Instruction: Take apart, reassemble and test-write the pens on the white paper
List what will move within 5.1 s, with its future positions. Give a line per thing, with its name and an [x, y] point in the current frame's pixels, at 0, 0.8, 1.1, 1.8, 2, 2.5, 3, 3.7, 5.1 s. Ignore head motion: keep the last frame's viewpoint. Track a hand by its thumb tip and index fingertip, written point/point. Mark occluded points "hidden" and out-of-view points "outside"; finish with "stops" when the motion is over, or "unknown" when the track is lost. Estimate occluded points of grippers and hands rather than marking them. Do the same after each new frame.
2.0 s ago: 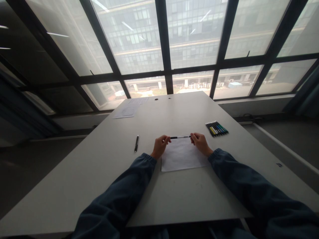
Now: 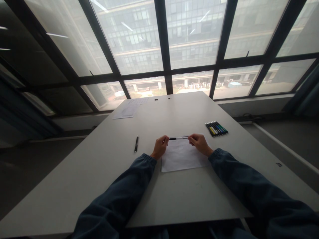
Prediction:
left hand: [169, 137]/[167, 144] [170, 138]/[170, 136] [171, 138]/[171, 137] [170, 137]/[170, 142] [170, 138]/[170, 144] [173, 141]/[171, 135] [171, 139]/[171, 138] [171, 138]/[171, 143] [172, 140]/[171, 137]

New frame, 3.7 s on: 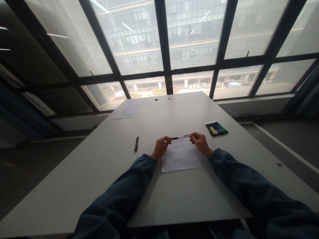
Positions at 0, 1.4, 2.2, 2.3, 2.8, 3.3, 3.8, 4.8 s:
clear pen with black grip: [180, 137] [181, 137] [181, 137] [181, 137] [181, 137] [182, 136] [182, 136] [193, 129]
right hand: [190, 136]/[190, 139] [190, 135]/[190, 138] [190, 135]/[190, 138] [190, 135]/[190, 138] [190, 135]/[190, 138] [191, 134]/[191, 137] [191, 134]/[191, 137] [203, 128]/[202, 130]

